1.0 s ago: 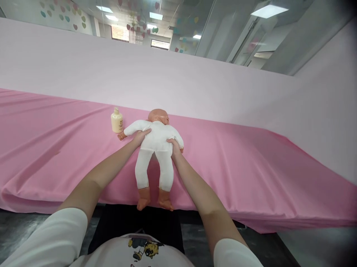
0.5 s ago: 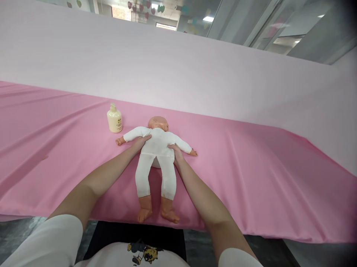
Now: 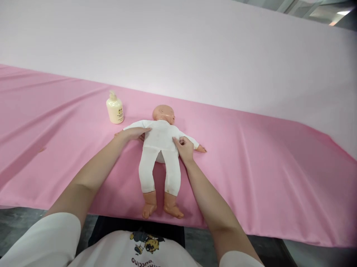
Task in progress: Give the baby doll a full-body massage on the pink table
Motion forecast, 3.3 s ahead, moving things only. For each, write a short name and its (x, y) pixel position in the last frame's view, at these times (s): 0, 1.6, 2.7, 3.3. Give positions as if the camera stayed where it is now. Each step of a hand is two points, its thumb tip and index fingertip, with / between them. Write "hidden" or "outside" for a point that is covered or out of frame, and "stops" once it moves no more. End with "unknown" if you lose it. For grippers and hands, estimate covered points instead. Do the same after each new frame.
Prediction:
left hand: (153, 132)/(150, 135) (170, 114)/(169, 109) (160, 113)/(162, 107) (160, 113)/(163, 109)
right hand: (174, 138)/(181, 144) (168, 112)/(170, 110) (164, 115)/(167, 107) (164, 115)/(166, 107)

